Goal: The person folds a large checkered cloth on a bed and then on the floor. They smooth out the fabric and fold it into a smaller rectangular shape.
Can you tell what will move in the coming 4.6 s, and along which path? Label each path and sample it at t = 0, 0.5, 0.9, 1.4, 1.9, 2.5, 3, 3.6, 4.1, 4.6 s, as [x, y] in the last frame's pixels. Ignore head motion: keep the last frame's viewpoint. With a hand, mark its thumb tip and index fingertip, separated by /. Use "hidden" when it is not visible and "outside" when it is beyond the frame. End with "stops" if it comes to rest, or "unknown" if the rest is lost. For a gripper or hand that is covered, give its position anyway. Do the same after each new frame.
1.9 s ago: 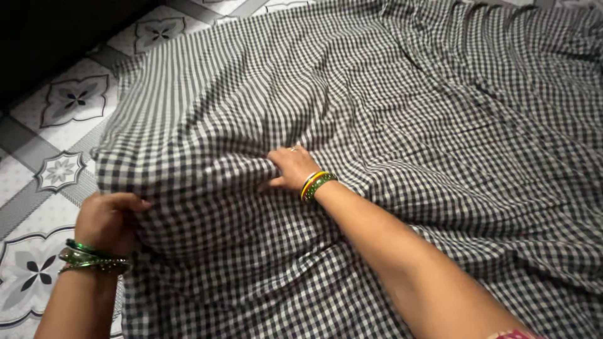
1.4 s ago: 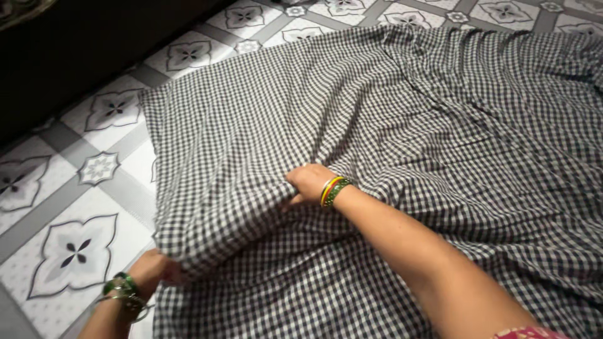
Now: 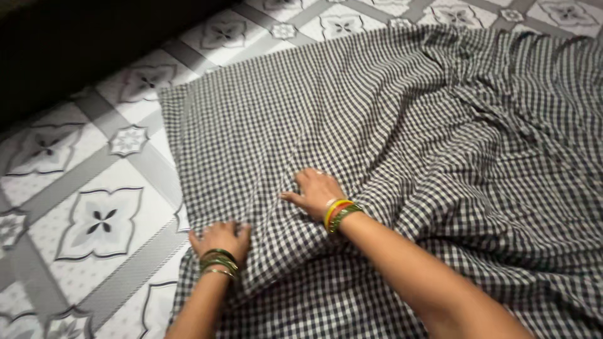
black and white checkered cloth: [391, 169] [403, 176] [413, 189] [412, 200] [415, 214] [431, 217] [424, 209] [416, 213] [413, 202] [425, 210]
left hand: [246, 225]/[229, 222] [227, 205]/[185, 210] [245, 206]/[227, 216] [236, 235]/[243, 232] [247, 240]/[243, 233] [259, 250]/[240, 238] [240, 207]/[231, 223] [250, 216]/[204, 198] [255, 224]/[207, 208] [280, 293]/[238, 271]
right hand: [282, 196]/[301, 184] [281, 199]/[295, 172] [278, 218]/[283, 184] [282, 234]/[275, 191] [285, 228]/[289, 206] [303, 245]/[311, 216] [266, 189]/[288, 193] [257, 215]/[267, 184] [259, 220]/[270, 192] [276, 277]/[283, 245]

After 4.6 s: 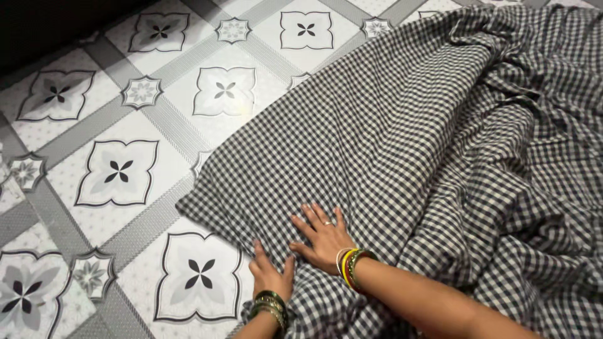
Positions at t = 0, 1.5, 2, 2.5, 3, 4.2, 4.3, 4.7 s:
black and white checkered cloth: [429, 174] [418, 167] [404, 174] [389, 151] [372, 149] [377, 157] [376, 156] [379, 163]
left hand: [291, 257]/[250, 238] [229, 200]/[198, 175] [225, 230]/[200, 210] [226, 175]/[218, 177] [241, 152]/[237, 150] [242, 139]/[246, 141] [248, 140]/[250, 140] [204, 175]/[194, 187]
right hand: [290, 242]/[293, 213] [264, 245]/[267, 235] [267, 237]/[268, 227] [265, 229]/[267, 222] [264, 213]/[266, 206] [254, 204]/[253, 196] [250, 208]/[248, 198] [243, 207]/[249, 196]

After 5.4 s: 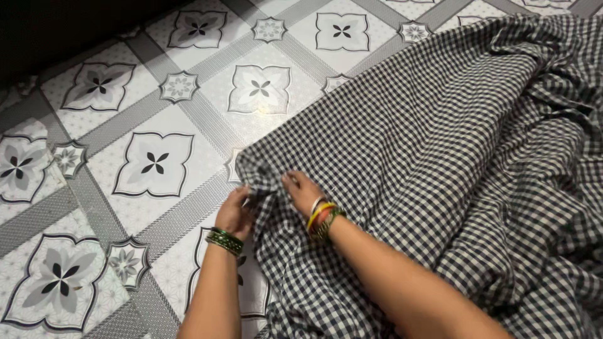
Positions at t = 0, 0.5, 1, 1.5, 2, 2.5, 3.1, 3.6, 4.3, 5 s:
black and white checkered cloth: [448, 179] [449, 179] [485, 184] [500, 187] [517, 187] [559, 206] [541, 181] [522, 181] [535, 186] [504, 175]
left hand: [244, 186]/[251, 186] [265, 190]/[275, 186] [275, 191]/[286, 180] [297, 179]/[308, 166] [323, 175]/[329, 168] [373, 152]/[370, 150] [339, 137]/[332, 141] [316, 158]/[311, 145] [306, 180]/[316, 162] [320, 126]/[313, 130]
right hand: [283, 180]/[288, 177] [282, 186]/[288, 190] [347, 168]/[350, 180] [327, 146]/[333, 151] [347, 158]/[343, 159] [371, 156]/[362, 167] [392, 163]/[375, 184] [348, 157]/[340, 161] [353, 127]/[351, 118] [333, 132]/[318, 146]

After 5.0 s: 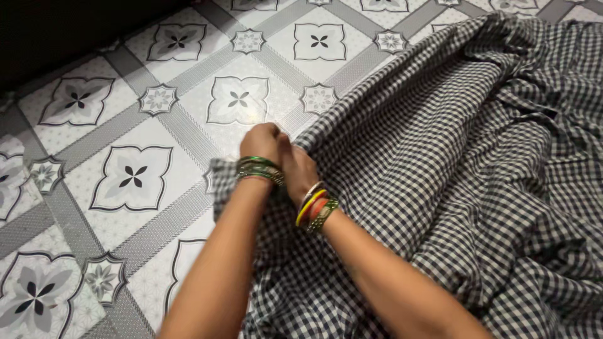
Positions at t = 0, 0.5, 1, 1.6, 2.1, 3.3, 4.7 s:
black and white checkered cloth: [448, 174] [435, 175] [431, 177] [430, 172] [424, 178] [432, 180] [434, 184]
left hand: [281, 136]/[276, 139] [263, 205]/[247, 196] [301, 227]/[297, 222] [272, 209]/[251, 192] [243, 187]/[239, 186] [223, 181]/[222, 173] [217, 241]/[228, 211]
right hand: [287, 140]/[281, 154] [306, 128]/[277, 147] [309, 130]/[283, 143] [307, 132]/[281, 146] [286, 147]/[292, 142] [261, 142]/[261, 137] [295, 123]/[307, 123]

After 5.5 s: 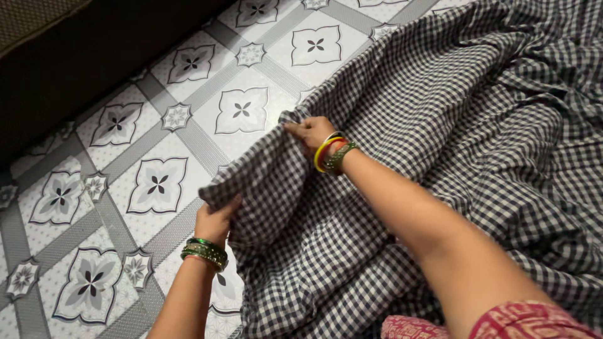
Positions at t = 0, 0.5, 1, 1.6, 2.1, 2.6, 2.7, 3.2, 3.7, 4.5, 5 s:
black and white checkered cloth: [438, 160] [443, 161] [444, 155] [436, 139] [423, 147] [399, 162] [390, 164] [369, 168] [364, 160] [366, 168] [363, 175]
left hand: [239, 198]/[238, 191] [243, 161]/[250, 162] [245, 167]/[244, 175] [255, 170]/[251, 185] [241, 177]/[230, 191] [238, 182]/[207, 157] [252, 190]/[229, 163] [257, 178]/[230, 169] [263, 190]/[235, 177] [280, 173]/[251, 168] [283, 192]/[254, 186]
right hand: [284, 126]/[296, 142] [270, 194]/[283, 189] [309, 167]/[318, 173] [323, 175]/[330, 179] [300, 166]/[309, 172] [273, 208]/[280, 204] [274, 193]/[279, 196] [303, 147]/[315, 145] [334, 133]/[346, 117] [327, 150]/[339, 139] [287, 144]/[302, 132]

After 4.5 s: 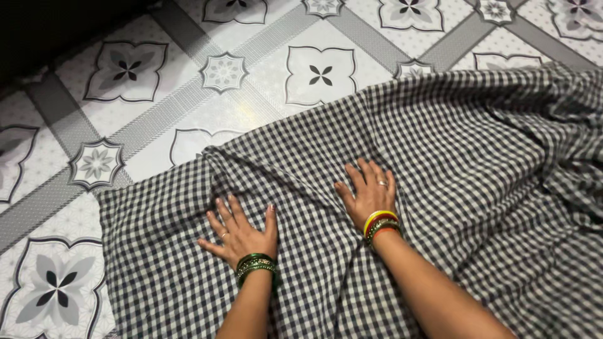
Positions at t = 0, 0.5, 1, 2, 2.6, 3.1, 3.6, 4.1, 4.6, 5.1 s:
black and white checkered cloth: [386, 212] [387, 227] [371, 236] [369, 234] [368, 234] [359, 224] [379, 246] [406, 241] [401, 230] [403, 224]
left hand: [269, 207]/[229, 197] [275, 236]/[234, 225] [279, 248]/[237, 233] [234, 202]/[209, 185] [231, 202]/[214, 185] [242, 176]/[240, 180] [263, 268]/[240, 243] [274, 201]/[254, 184] [257, 218]/[233, 199] [259, 215]/[236, 199]
right hand: [337, 184]/[350, 166] [284, 176]/[305, 157] [318, 156]/[329, 158] [318, 153]/[327, 143] [302, 150]/[304, 155] [303, 147]/[311, 155] [305, 163]/[311, 162] [349, 170]/[359, 147] [393, 137]/[406, 119] [314, 152]/[334, 168]

